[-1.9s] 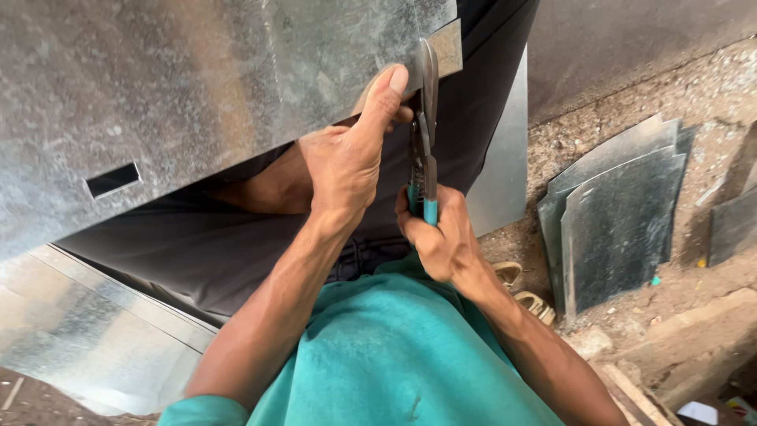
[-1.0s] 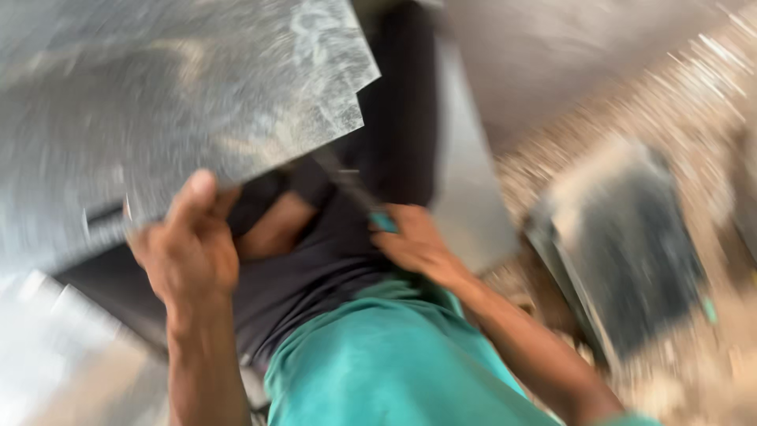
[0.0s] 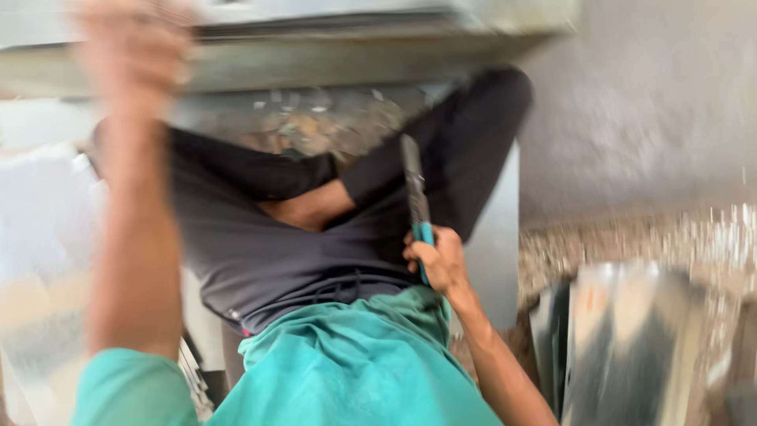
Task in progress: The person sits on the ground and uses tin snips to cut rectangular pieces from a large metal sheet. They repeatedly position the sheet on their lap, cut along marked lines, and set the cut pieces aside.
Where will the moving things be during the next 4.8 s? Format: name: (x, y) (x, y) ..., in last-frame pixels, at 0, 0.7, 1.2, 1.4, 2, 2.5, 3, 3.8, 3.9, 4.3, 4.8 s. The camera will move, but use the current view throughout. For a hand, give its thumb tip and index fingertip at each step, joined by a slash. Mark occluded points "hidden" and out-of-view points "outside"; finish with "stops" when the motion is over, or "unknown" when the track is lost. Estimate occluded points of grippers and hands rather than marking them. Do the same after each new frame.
tin snips with teal handles: (416, 201) (307, 210) (289, 199) (295, 199) (434, 227) (416, 201) (459, 204) (357, 205) (332, 200) (331, 197) (347, 196)
plain gray metal sheet: hidden (252, 32) (221, 63) (211, 66) (275, 132) (267, 132) (238, 123) (327, 70) (316, 70) (294, 71) (285, 80)
right hand: (408, 242)/(404, 239) (338, 270)/(316, 248) (306, 255)/(293, 237) (311, 247)/(308, 245) (418, 284)/(412, 247) (407, 257)/(401, 245) (448, 253)/(445, 249) (376, 271)/(359, 248) (353, 266)/(334, 239) (346, 259)/(335, 236) (375, 248)/(375, 246)

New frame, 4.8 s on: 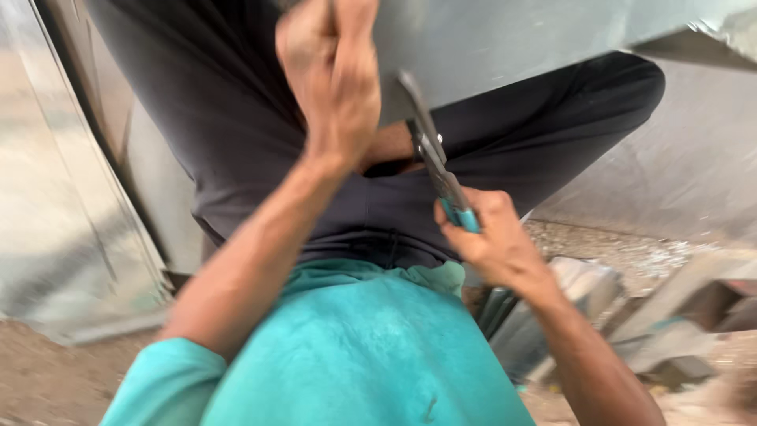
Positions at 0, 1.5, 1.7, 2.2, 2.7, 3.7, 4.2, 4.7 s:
tin snips with teal handles: (435, 160) (541, 169) (497, 182) (400, 154) (379, 140) (509, 197) (509, 187) (493, 193)
plain gray metal sheet: (520, 38) (383, 10) outside outside outside (407, 58) (395, 46) (394, 40)
left hand: outside/(364, 55) (429, 122)/(422, 77) outside (296, 82)/(298, 61) (293, 89)/(296, 75) (527, 138)/(524, 126) (558, 93)/(533, 105) (288, 2)/outside
right hand: (455, 236)/(448, 227) (513, 237)/(511, 225) (481, 238)/(477, 231) (410, 246)/(380, 199) (393, 227)/(382, 212) (478, 265)/(469, 228) (500, 249)/(499, 244) (476, 248)/(467, 244)

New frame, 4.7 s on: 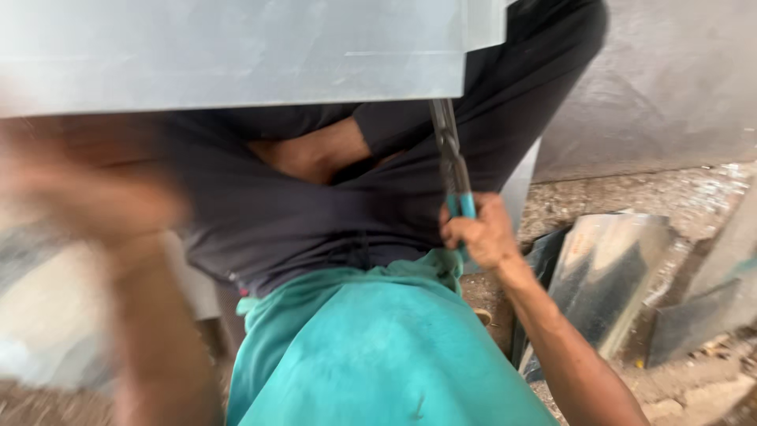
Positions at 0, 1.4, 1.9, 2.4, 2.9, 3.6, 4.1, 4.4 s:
tin snips with teal handles: (453, 166) (432, 182) (468, 152) (464, 154) (413, 167) (425, 165) (429, 151) (467, 143)
plain gray metal sheet: (242, 53) (396, 54) (268, 59) (242, 24) outside (652, 270) (621, 244) (621, 244)
left hand: (116, 52)/(128, 44) (313, 47)/(330, 94) (463, 71)/(467, 66) (439, 43)/(434, 59) (237, 34)/(240, 61) (604, 393)/(591, 352) outside outside
right hand: (451, 225)/(445, 224) (432, 239)/(409, 212) (442, 228)/(429, 192) (475, 207)/(479, 197) (428, 224)/(420, 213) (427, 232)/(421, 225) (428, 217)/(414, 211) (437, 211)/(426, 192)

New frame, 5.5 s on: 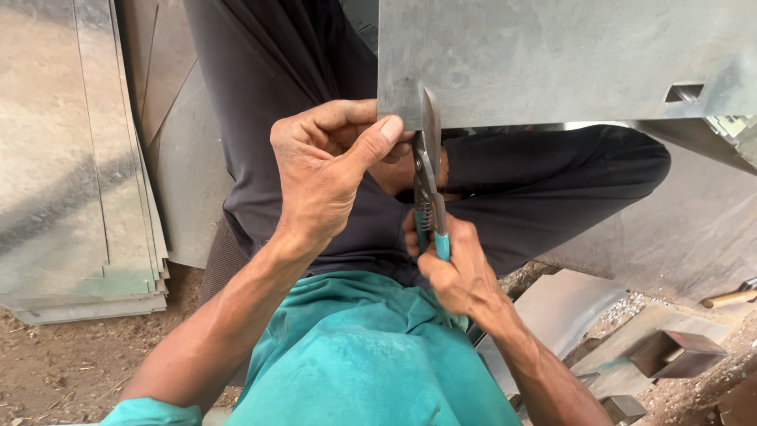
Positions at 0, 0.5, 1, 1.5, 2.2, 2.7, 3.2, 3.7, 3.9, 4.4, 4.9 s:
tin snips with teal handles: (429, 180) (462, 208) (500, 231) (499, 212) (490, 225) (454, 206) (450, 194) (517, 264) (508, 259) (509, 236) (542, 264)
metal sheet with printed lettering: (562, 62) (491, 73) (434, 78) (444, 85) (455, 67) (593, 118) (585, 116) (494, 92) (497, 108) (510, 98) (484, 63)
left hand: (387, 131)/(388, 116) (416, 65)/(395, 124) (533, 168)/(526, 152) (541, 172)/(536, 163) (336, 40)/(330, 22) (443, 150)/(440, 140) (449, 137)/(440, 140) (546, 173)/(506, 198) (579, 203)/(574, 194) (579, 199)/(573, 187) (585, 212)/(579, 176)
right hand: (427, 258)/(412, 233) (469, 272)/(447, 243) (472, 288)/(465, 241) (460, 258)/(458, 256) (469, 273)/(460, 267) (445, 284)/(425, 235) (448, 264)/(439, 255) (482, 312)/(476, 269) (472, 303)/(465, 263) (468, 278)/(460, 266) (500, 291)/(494, 280)

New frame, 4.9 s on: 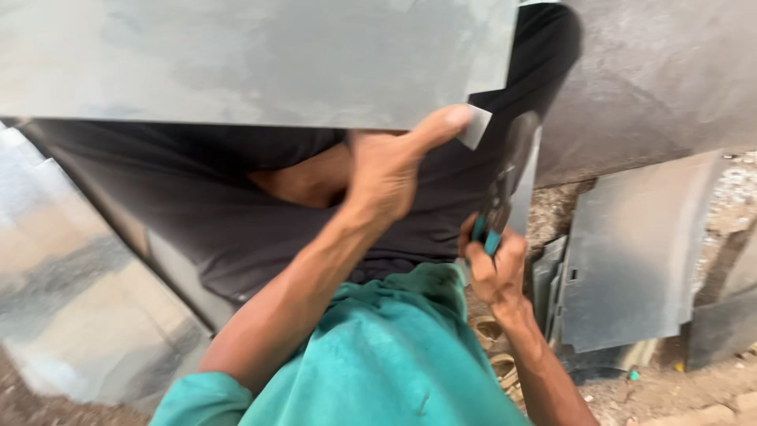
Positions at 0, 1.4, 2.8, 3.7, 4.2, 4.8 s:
tin snips with teal handles: (504, 189) (346, 176) (432, 179) (394, 196) (359, 181) (413, 196)
metal sheet with printed lettering: (260, 62) (323, 24) (248, 75) (383, 25) (362, 34) (329, 74)
left hand: (448, 123)/(431, 92) (238, 141)/(241, 129) (378, 109)/(377, 106) (271, 148)/(279, 138) (268, 146)/(277, 142) (258, 75)/(291, 124)
right hand: (473, 239)/(464, 231) (365, 247)/(359, 238) (442, 235)/(445, 228) (415, 278)/(394, 239) (375, 256)/(361, 229) (432, 258)/(403, 234)

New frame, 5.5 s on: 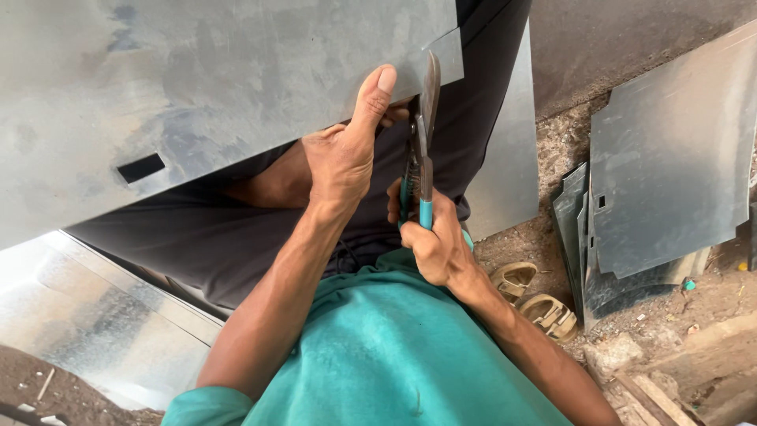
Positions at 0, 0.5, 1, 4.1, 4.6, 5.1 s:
tin snips with teal handles: (423, 148) (443, 161) (398, 185) (495, 129) (367, 142) (281, 156)
metal sheet with printed lettering: (207, 89) (181, 68) (271, 45) (646, 127) stops
left hand: (389, 74)/(391, 61) (395, 94)/(372, 92) (335, 174)/(268, 124) outside outside (154, 172)/(159, 158)
right hand: (412, 232)/(396, 203) (463, 216)/(460, 210) (401, 208)/(399, 196) (506, 187)/(494, 171) (370, 197)/(354, 200) (332, 224)/(298, 190)

